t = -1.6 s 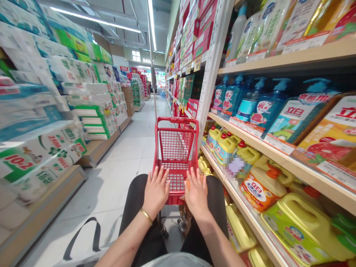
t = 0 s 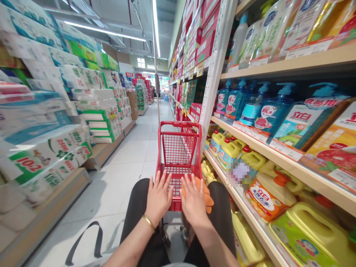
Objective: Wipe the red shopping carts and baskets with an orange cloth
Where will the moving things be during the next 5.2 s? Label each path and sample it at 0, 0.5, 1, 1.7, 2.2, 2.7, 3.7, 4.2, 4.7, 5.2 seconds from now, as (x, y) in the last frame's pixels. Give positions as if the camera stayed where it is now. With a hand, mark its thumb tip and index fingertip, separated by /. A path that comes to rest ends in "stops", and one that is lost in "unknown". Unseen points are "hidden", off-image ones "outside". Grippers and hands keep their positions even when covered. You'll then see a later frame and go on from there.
orange cloth: (202, 195) (202, 192) (204, 192) (204, 198) (201, 186) (209, 196) (208, 193) (204, 191) (202, 190) (199, 191)
right hand: (182, 189)/(181, 178) (184, 187)/(184, 176) (182, 188)/(182, 177) (180, 191)/(180, 179) (192, 186)/(192, 175) (188, 192)/(188, 179) (198, 185)/(199, 175) (198, 188)/(198, 176) (195, 187)/(196, 175) (194, 187)/(194, 176)

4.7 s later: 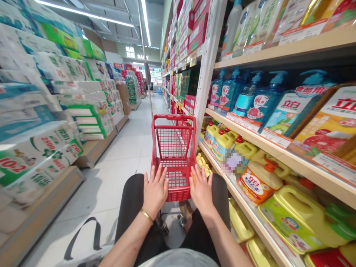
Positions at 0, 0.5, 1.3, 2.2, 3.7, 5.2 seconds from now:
left hand: (167, 180)/(168, 168) (167, 180)/(167, 168) (167, 180)/(167, 168) (167, 180)/(167, 168) (167, 180)/(167, 168) (175, 182)/(175, 170)
right hand: (191, 178)/(191, 167) (190, 178)/(190, 168) (179, 185)/(179, 172) (174, 187)/(174, 174) (176, 188)/(174, 176) (187, 177)/(184, 167)

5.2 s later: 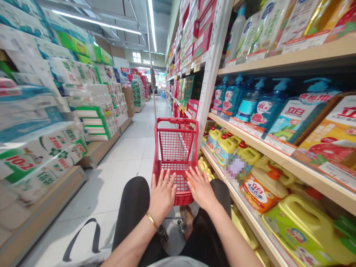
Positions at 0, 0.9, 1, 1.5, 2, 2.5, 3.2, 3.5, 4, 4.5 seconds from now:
orange cloth: (195, 182) (197, 181) (194, 180) (217, 166) (192, 180) (189, 180) (180, 185) (179, 184) (176, 185) (170, 186)
left hand: (176, 185)/(177, 173) (176, 185)/(176, 173) (176, 185)/(176, 174) (175, 185)/(176, 173) (175, 185)/(175, 172) (175, 185)/(175, 172) (174, 185)/(174, 172) (174, 185)/(172, 171) (173, 187)/(174, 172) (166, 186)/(167, 173)
right hand: (189, 181)/(186, 171) (182, 192)/(178, 179) (187, 183)/(184, 172) (238, 153)/(224, 143) (198, 172)/(197, 161) (193, 180)/(193, 167) (183, 189)/(181, 175) (182, 184)/(184, 172) (176, 188)/(178, 174) (169, 189)/(172, 176)

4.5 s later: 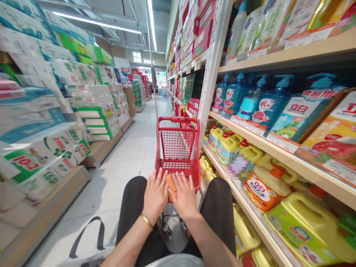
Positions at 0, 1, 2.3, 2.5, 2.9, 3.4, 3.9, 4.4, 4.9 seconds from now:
orange cloth: (172, 185) (186, 179) (184, 166) (183, 169) (188, 172) (194, 173) (184, 191) (188, 187) (191, 187)
left hand: (168, 184)/(169, 171) (172, 185)/(176, 174) (178, 185)/(175, 171) (170, 180)/(168, 168) (176, 186)/(177, 171) (170, 180)/(168, 167) (171, 185)/(171, 170) (178, 191)/(171, 171) (174, 187)/(169, 170)
right hand: (172, 188)/(174, 175) (192, 186)/(189, 169) (186, 166)/(183, 158) (188, 174)/(183, 165) (195, 177)/(189, 167) (203, 179)/(198, 166) (186, 196)/(184, 180) (192, 193)/(191, 179) (195, 193)/(196, 178)

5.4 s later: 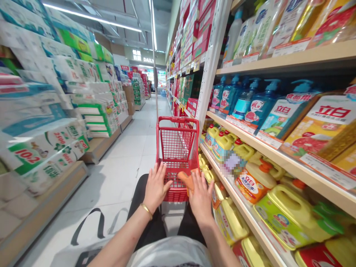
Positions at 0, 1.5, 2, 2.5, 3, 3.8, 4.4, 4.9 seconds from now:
orange cloth: (187, 180) (176, 185) (189, 181) (189, 180) (191, 179) (178, 185) (189, 181) (186, 181)
left hand: (172, 180)/(166, 164) (168, 177)/(168, 164) (169, 178)/(169, 164) (170, 178)/(170, 165) (172, 183)/(172, 169) stops
right hand: (191, 186)/(192, 171) (165, 198)/(175, 175) (191, 190)/(191, 175) (185, 185)/(186, 174) (188, 186)/(189, 175) (178, 187)/(176, 176) (190, 188)/(189, 175) (187, 187)/(186, 175)

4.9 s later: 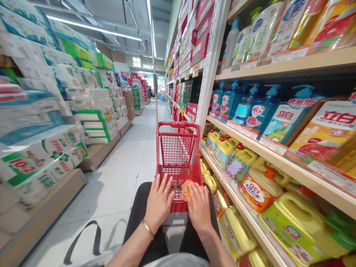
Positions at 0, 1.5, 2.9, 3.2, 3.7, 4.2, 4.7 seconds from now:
orange cloth: (188, 190) (180, 194) (185, 196) (195, 188) stops
right hand: (190, 197)/(188, 184) (179, 200)/(177, 188) (178, 201)/(177, 189) (196, 195)/(194, 183) stops

